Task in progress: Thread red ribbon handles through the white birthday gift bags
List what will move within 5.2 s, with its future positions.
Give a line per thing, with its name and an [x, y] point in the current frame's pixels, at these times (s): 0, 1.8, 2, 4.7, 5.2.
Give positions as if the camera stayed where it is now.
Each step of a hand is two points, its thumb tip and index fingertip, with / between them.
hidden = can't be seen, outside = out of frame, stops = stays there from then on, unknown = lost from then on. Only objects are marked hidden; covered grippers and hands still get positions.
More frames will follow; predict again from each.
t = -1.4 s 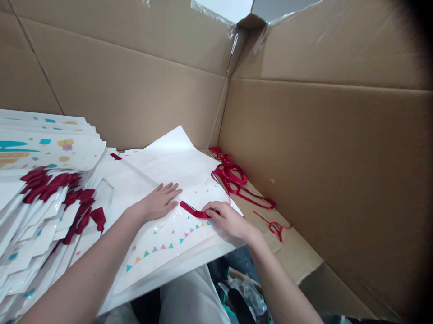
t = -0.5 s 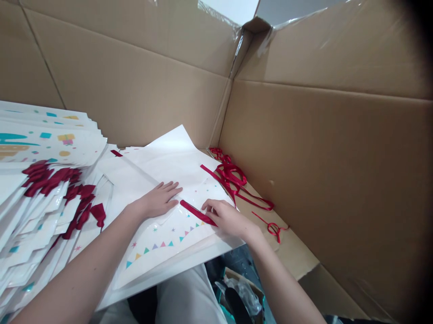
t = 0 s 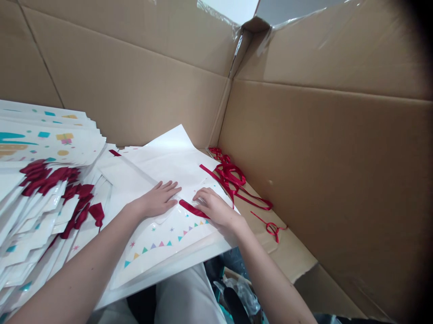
white birthday gift bag: [166, 169] [170, 175] [171, 177] [169, 176] [137, 176]
red ribbon handle: [193, 209] hidden [230, 208] hidden outside
right hand: [198, 205]/[193, 203] [188, 197]/[189, 188] [189, 197]/[189, 189] [149, 184]/[138, 169] [140, 119]/[133, 120]

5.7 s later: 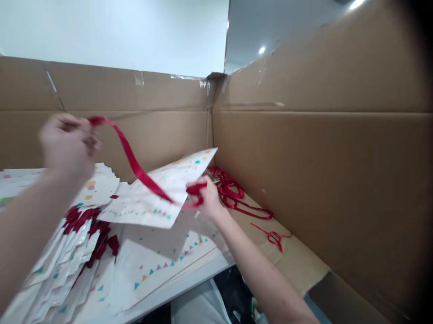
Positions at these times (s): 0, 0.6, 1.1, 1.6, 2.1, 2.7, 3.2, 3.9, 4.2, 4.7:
white birthday gift bag: [159, 192] [164, 219] [164, 219] [164, 219] [166, 204] [171, 209] [174, 213] [176, 211] [171, 214] [164, 199]
red ribbon handle: [139, 171] [175, 244] [175, 251] [183, 235] [227, 209] [228, 242] [204, 242] [198, 239] [199, 241] [208, 228]
thin metal threading rod: hidden [182, 203] [214, 221] [223, 215] [252, 206] [242, 228] [257, 246] [258, 249] [248, 245] [248, 232]
right hand: [188, 189]/[182, 189] [192, 206]/[185, 204] [172, 203]/[170, 208] [178, 191]/[179, 195] [237, 160]/[240, 163] [212, 186]/[212, 189] [195, 226]/[192, 230] [193, 225]/[191, 228] [190, 223]/[187, 226] [187, 198]/[185, 201]

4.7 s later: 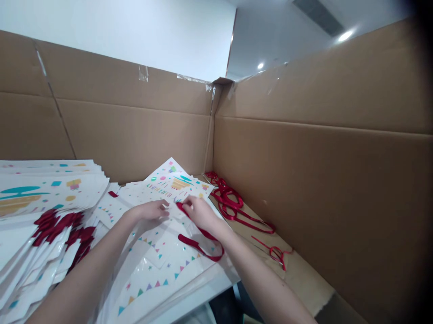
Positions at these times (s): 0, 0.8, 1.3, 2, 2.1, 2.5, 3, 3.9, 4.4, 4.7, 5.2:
white birthday gift bag: [159, 205] [154, 199] [151, 199] [152, 199] [152, 199] [152, 198] [154, 199] [155, 196] stops
red ribbon handle: [208, 243] [208, 242] [202, 247] [201, 247] [201, 249] [198, 248] [203, 247] [191, 235] [190, 237] [187, 234] [185, 233]
thin metal threading rod: [254, 249] [271, 255] [253, 253] [253, 251] [254, 255] [251, 253] [199, 232] [193, 233] [213, 245] [198, 240] [204, 242]
left hand: [167, 212]/[168, 205] [174, 230]/[180, 221] [176, 229]/[180, 225] unknown
right hand: [187, 207]/[184, 210] [198, 218]/[197, 224] [190, 228]/[186, 232] [188, 227]/[184, 224] [189, 228]/[185, 226] [181, 225]/[177, 222] [209, 233]/[205, 231] [210, 240]/[205, 246] [226, 251]/[221, 253] [206, 243]/[202, 243] [215, 249]/[210, 250]

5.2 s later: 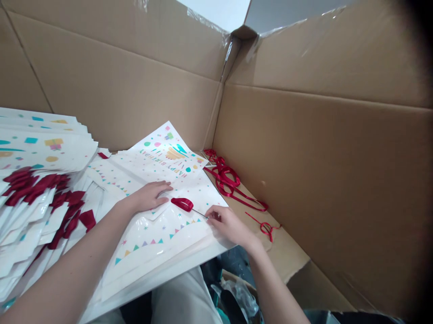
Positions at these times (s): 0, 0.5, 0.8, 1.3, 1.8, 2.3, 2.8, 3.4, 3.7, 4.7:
white birthday gift bag: [152, 166] [151, 167] [151, 168] [151, 167] [152, 166] [155, 166] [157, 167] stops
red ribbon handle: [183, 204] [181, 205] [180, 205] [175, 198] [178, 198] [181, 197] [183, 200] [185, 203] stops
left hand: [169, 198]/[173, 190] [168, 199]/[173, 190] [169, 199]/[173, 190] [169, 199]/[173, 190] [170, 199]/[173, 189] [173, 199]/[175, 191] [174, 200]/[176, 192] [173, 200]/[176, 192] [173, 202]/[180, 193] [179, 200]/[185, 202]
right hand: [211, 220]/[206, 221] [190, 203]/[183, 207] [191, 207]/[183, 212] [181, 203]/[178, 204] [180, 204]/[180, 208] [180, 205]/[183, 205] [188, 201]/[185, 203] [193, 203]/[189, 205] [193, 197]/[187, 193] [200, 201]/[193, 198]

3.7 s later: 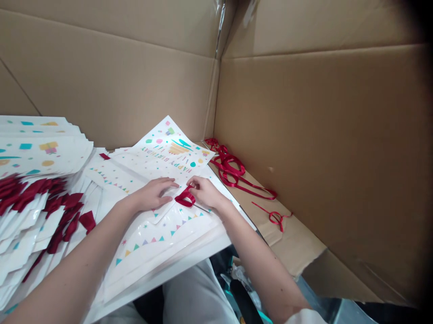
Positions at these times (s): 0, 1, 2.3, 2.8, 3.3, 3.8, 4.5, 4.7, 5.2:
white birthday gift bag: [154, 164] [155, 163] [157, 170] [158, 172] [177, 171] [179, 172] [182, 172] [182, 172] [185, 176]
red ribbon handle: [185, 197] [186, 199] [190, 195] [194, 193] [230, 175] [231, 176] [235, 174] stops
left hand: [173, 197]/[180, 187] [178, 195]/[186, 196] [172, 196]/[185, 183] [170, 189]/[179, 175] [122, 179]/[127, 175] [128, 185]/[132, 186] [132, 187]/[134, 189] [129, 188]/[130, 191] [130, 191]/[132, 192]
right hand: [193, 190]/[187, 186] [201, 194]/[193, 192] [190, 204]/[192, 210] [191, 199]/[192, 201] [225, 184]/[228, 181] [225, 185]/[229, 180] [227, 180]/[230, 178] [228, 181]/[230, 179] [227, 183]/[231, 182]

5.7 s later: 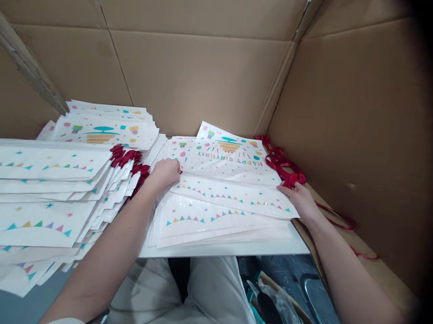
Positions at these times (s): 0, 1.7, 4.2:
thin metal threading rod: hidden [179, 139] [169, 134]
left hand: [178, 173]/[177, 172] [146, 146]/[147, 146] [181, 172]/[176, 165]
right hand: [275, 186]/[282, 187] [290, 180]/[288, 180] [286, 182]/[290, 183]

